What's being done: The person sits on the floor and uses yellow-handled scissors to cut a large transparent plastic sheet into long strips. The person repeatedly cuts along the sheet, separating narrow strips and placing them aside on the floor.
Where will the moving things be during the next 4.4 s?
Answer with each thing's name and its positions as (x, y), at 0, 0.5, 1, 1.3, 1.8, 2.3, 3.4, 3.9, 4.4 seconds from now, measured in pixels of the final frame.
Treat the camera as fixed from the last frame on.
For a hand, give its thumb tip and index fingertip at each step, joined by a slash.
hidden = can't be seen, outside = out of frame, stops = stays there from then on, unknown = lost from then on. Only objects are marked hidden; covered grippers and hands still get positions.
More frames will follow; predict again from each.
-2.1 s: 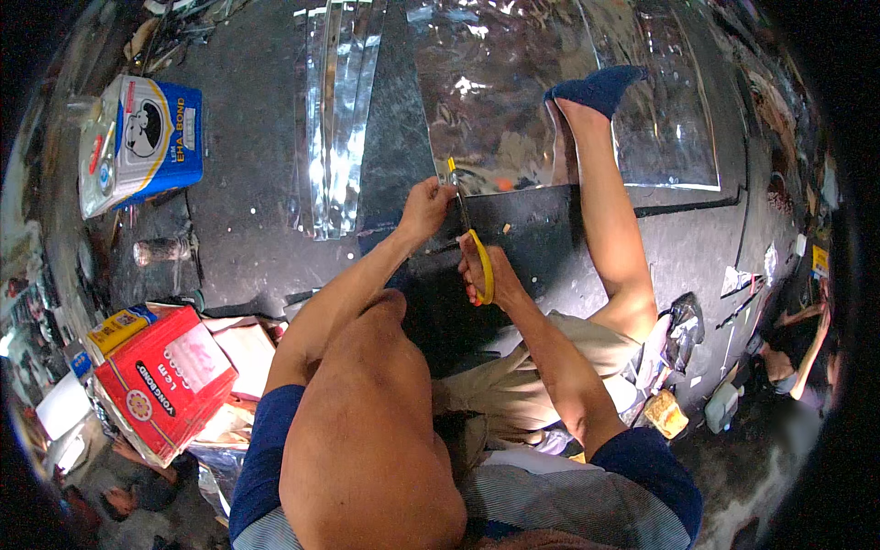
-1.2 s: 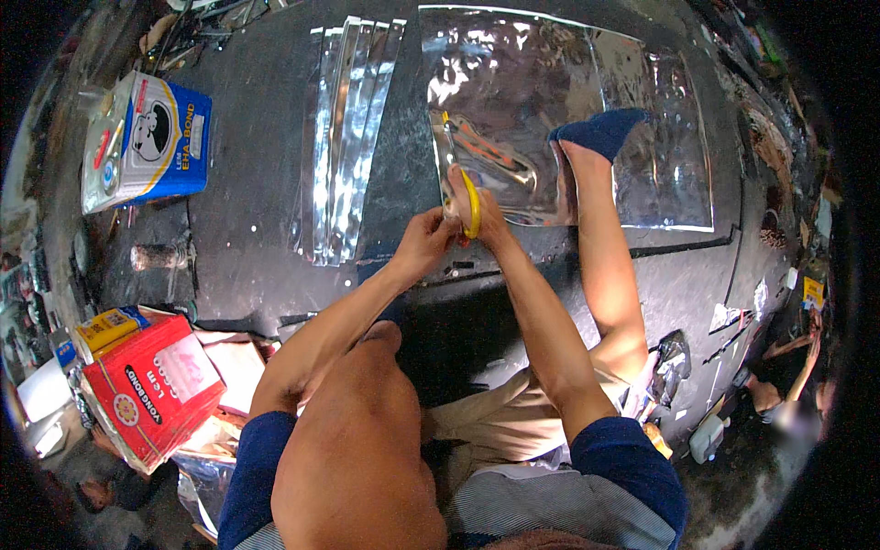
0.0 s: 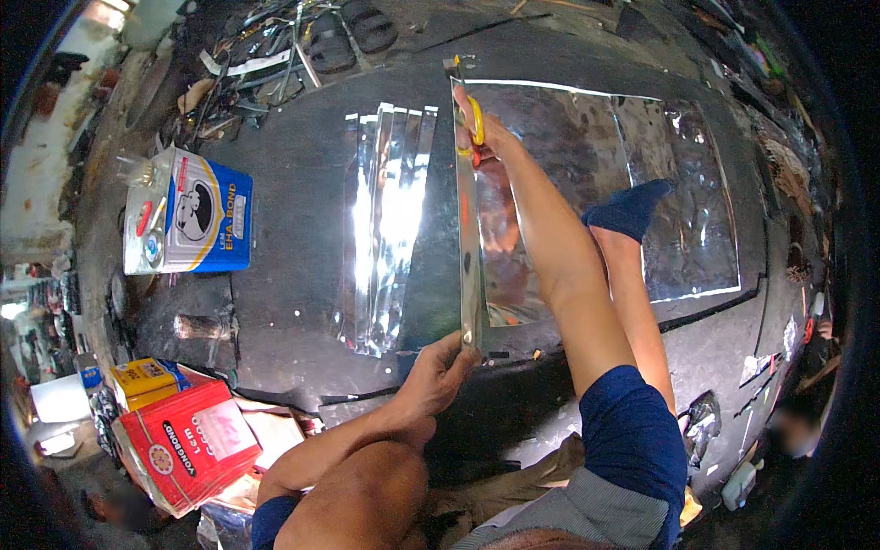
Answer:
yellow and orange handled scissors: (469, 110) (515, 170) (520, 392) (513, 382) (515, 363) (514, 361) (507, 237) (501, 133) (481, 110)
large shiny plastic sheet: (598, 197) (598, 197) (610, 221) (607, 221) (608, 219) (605, 214) (605, 204) (619, 203) (610, 196)
narrow shiny plastic strip: (466, 213) (434, 217) (432, 227) stops
narrow shiny plastic strip: hidden hidden hidden hidden hidden hidden hidden (501, 223) (478, 212)
left hand: (474, 346)/(482, 350) (435, 316)/(429, 305) (489, 293)/(490, 292) (489, 292)/(491, 292) (501, 310)/(500, 317) (500, 311)/(501, 317) (506, 317)/(510, 324) (504, 338)/(509, 339) (485, 344)/(490, 341)
right hand: (457, 93)/(464, 137) (514, 157)/(506, 198) (528, 396)/(510, 419) (516, 384)/(499, 410) (513, 365)/(505, 389) (514, 367)/(507, 392) (497, 236)/(498, 262) (479, 123)/(487, 155) (471, 96)/(476, 139)

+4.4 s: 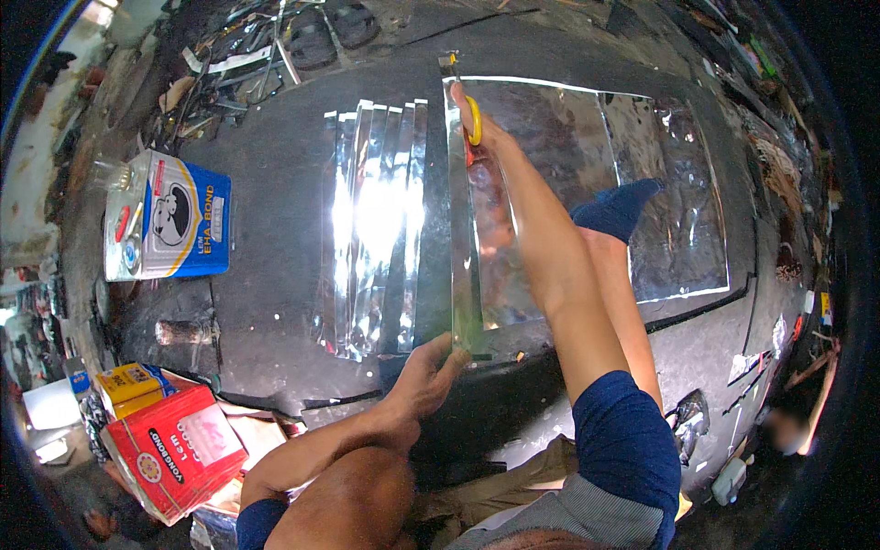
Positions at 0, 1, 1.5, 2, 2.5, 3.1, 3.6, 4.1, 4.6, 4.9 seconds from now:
yellow and orange handled scissors: (466, 106) (558, 333) (534, 405) (490, 415) (441, 413) (445, 390) (442, 384) (442, 386) (441, 368) (440, 344)
large shiny plastic sheet: (594, 190) (594, 190) (594, 196) (546, 230) (541, 238) (544, 230) (546, 231) (549, 221) (542, 222) (541, 221)
bunch of shiny plastic strips: (369, 227) (353, 217) (352, 239) stops
left hand: (467, 350)/(473, 346) (419, 260)/(398, 226) (496, 239)/(491, 239) (430, 288)/(422, 297) (431, 305)/(426, 317) (437, 321)/(431, 337) (430, 330)/(429, 337) (431, 324)/(435, 331) stops
right hand: (455, 92)/(461, 136) (580, 334)/(537, 365) (562, 415)/(511, 436) (495, 419)/(477, 442) (450, 420)/(436, 443) (448, 392)/(439, 417) (437, 391)/(437, 413) (435, 395)/(442, 417) (434, 374)/(442, 403) (431, 346)/(437, 374)

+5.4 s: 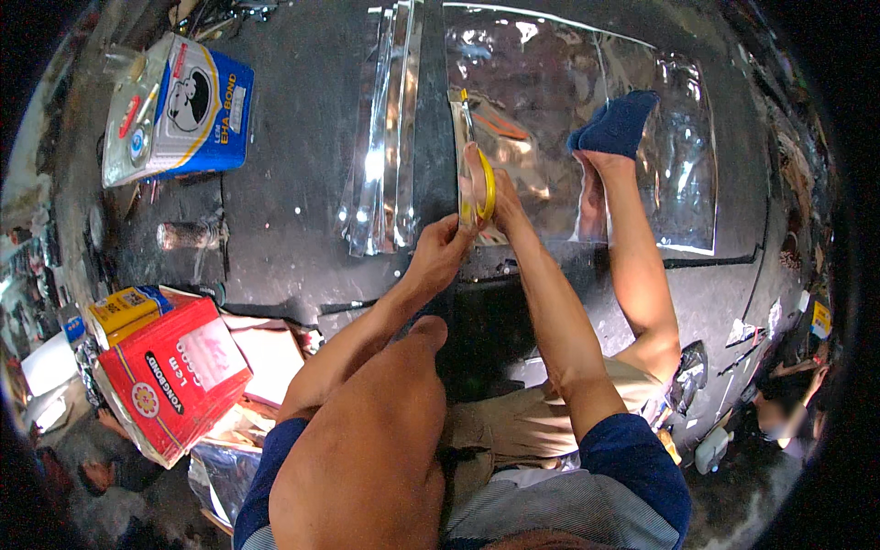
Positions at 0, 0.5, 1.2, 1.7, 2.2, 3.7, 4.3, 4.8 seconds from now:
yellow and orange handled scissors: (476, 154) (473, 62) (489, 6) (544, 222) (502, 332) (493, 271) (491, 225) (485, 134)
large shiny plastic sheet: (580, 131) (589, 126) (606, 134) (606, 134) (602, 141) (593, 139) (591, 136) (594, 131)
narrow shiny plastic strip: hidden (461, 125) (374, 100) hidden hidden hidden hidden hidden
left hand: (475, 224)/(478, 238) (468, 242)/(472, 253) (369, 233)/(366, 233) (450, 214)/(442, 209) (471, 210)/(470, 215) (478, 229)/(479, 238) (479, 226)/(484, 234) (484, 234)/(478, 247)
right hand: (472, 146)/(468, 185) (464, 49)/(469, 73) outside/(479, 38) (550, 220)/(520, 249) (512, 337)/(487, 361) (488, 276)/(486, 314) (489, 228)/(484, 261) (468, 152)/(475, 125)

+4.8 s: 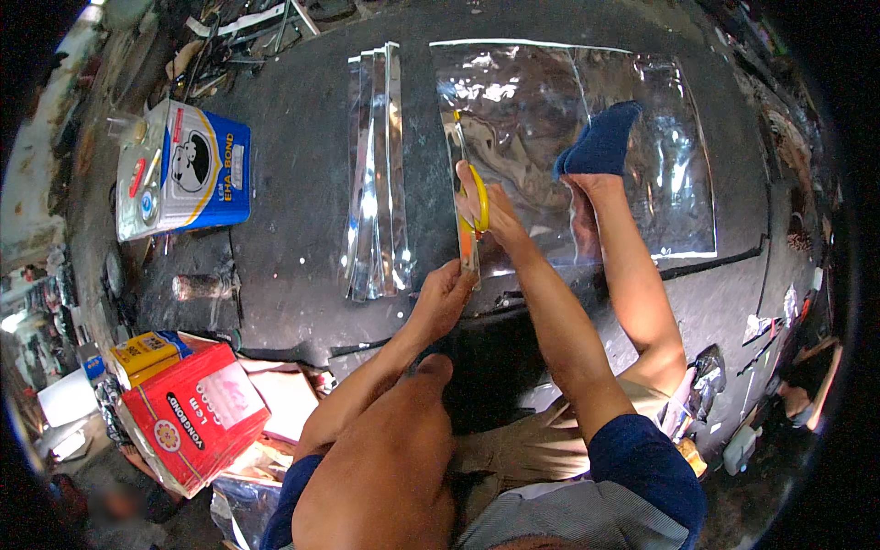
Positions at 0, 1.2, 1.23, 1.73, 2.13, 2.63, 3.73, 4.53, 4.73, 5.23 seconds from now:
yellow and orange handled scissors: (469, 172) (454, 68) (456, 66) (637, 144) (710, 307) (671, 331) (659, 334) (654, 324) (652, 329) (676, 316)
large shiny plastic sheet: (577, 151) (585, 155) (585, 155) (585, 155) (585, 155) (603, 157) (599, 159) (697, 192) (605, 145) (605, 145)
narrow shiny plastic strip: hidden (415, 173) (408, 172) (378, 154) hidden hidden hidden hidden hidden hidden
left hand: (474, 272)/(470, 285) (430, 298)/(432, 305) (425, 296)/(427, 304) (400, 268)/(387, 251) (519, 212)/(520, 180) (624, 155)/(611, 155) (607, 142)/(598, 143) unknown
right hand: (455, 192)/(459, 164) (443, 51)/(454, 93) (446, 50)/(455, 92) (633, 150)/(623, 167) (700, 306)/(706, 315) (657, 310)/(674, 320) (652, 314)/(669, 322) (646, 306)/(668, 319) (641, 308)/(665, 324) (665, 311)/(683, 318)

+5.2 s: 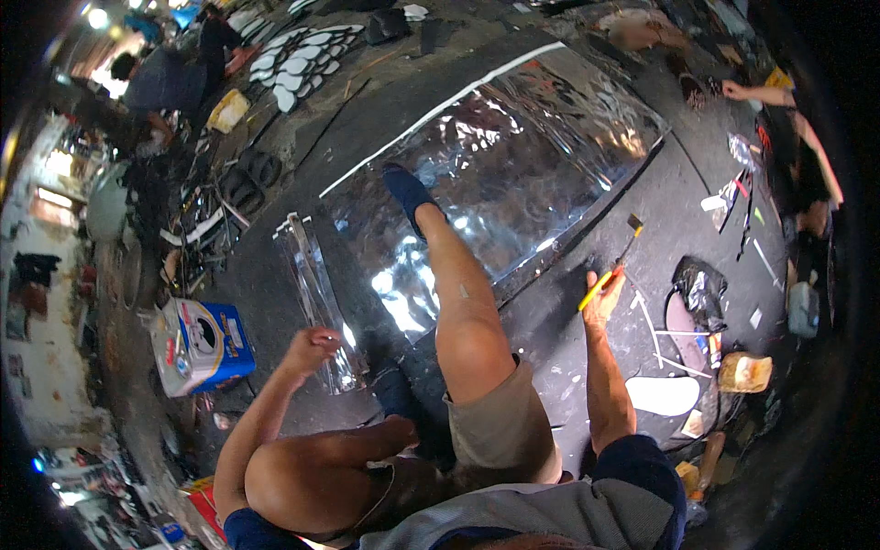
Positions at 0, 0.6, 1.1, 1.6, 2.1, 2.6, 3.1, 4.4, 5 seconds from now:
yellow and orange handled scissors: (610, 268) (666, 253) (434, 322) (419, 401) (403, 391) (408, 378) (402, 375) (383, 351) (359, 292)
large shiny plastic sheet: (495, 179) (509, 164) (487, 173) (484, 198) (482, 199) (480, 202) (477, 206) (463, 206) (449, 207)
left hand: (339, 347)/(340, 339) (409, 293)/(396, 302) (379, 308)/(383, 311) (378, 330)/(381, 337) (374, 327)/(382, 328) (394, 340)/(399, 349) (388, 345)/(389, 356) (381, 342)/(387, 349) (368, 343)/(378, 344)
right hand: (594, 273)/(621, 264) (649, 275)/(615, 260) (437, 336)/(428, 343) (418, 399)/(428, 429) (401, 392)/(414, 419) (403, 387)/(420, 405) (395, 381)/(420, 407) (373, 354)/(401, 379) (356, 313)/(354, 290)

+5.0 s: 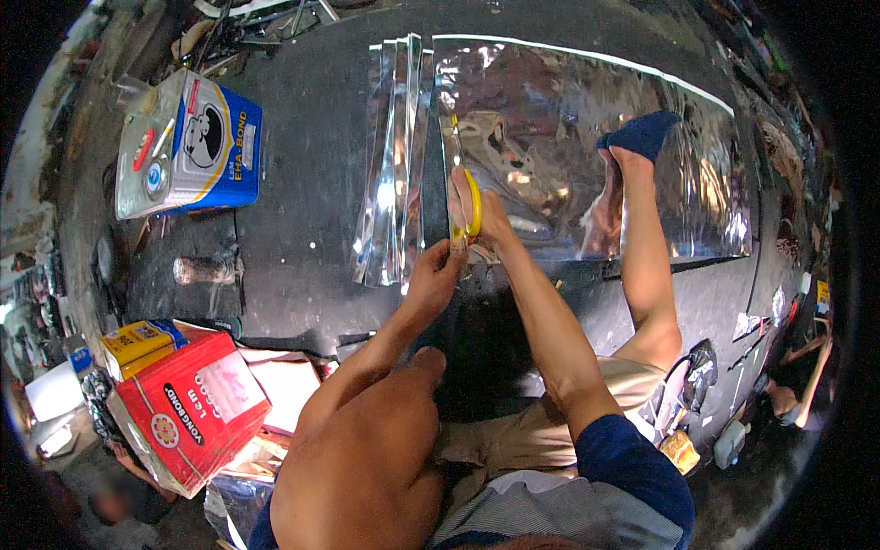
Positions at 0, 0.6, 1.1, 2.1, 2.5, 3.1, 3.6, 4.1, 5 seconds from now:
yellow and orange handled scissors: (465, 176) (453, 72) (450, 59) (504, 325) (489, 325) (491, 308) (488, 301) (489, 287) (476, 153)
large shiny plastic sheet: (588, 151) (605, 153) (607, 157) (603, 169) (605, 171) (608, 167) (603, 161) (602, 161) (604, 148)
narrow shiny plastic strip: hidden (446, 148) (422, 163) hidden hidden hidden hidden hidden hidden
left hand: (464, 250)/(469, 256) (456, 267)/(452, 281) (416, 273)/(416, 287) (465, 228)/(463, 228) (462, 228)/(465, 231) (476, 244)/(474, 257) (473, 250)/(473, 255) (474, 248)/(475, 260) (479, 251)/(482, 261)
right hand: (448, 199)/(456, 168) (443, 58)/(449, 102) (437, 42)/(445, 83) (515, 327)/(488, 355) (502, 327)/(477, 358) (489, 318)/(482, 338) (485, 310)/(481, 338) (486, 294)/(482, 327) (465, 154)/(473, 171)

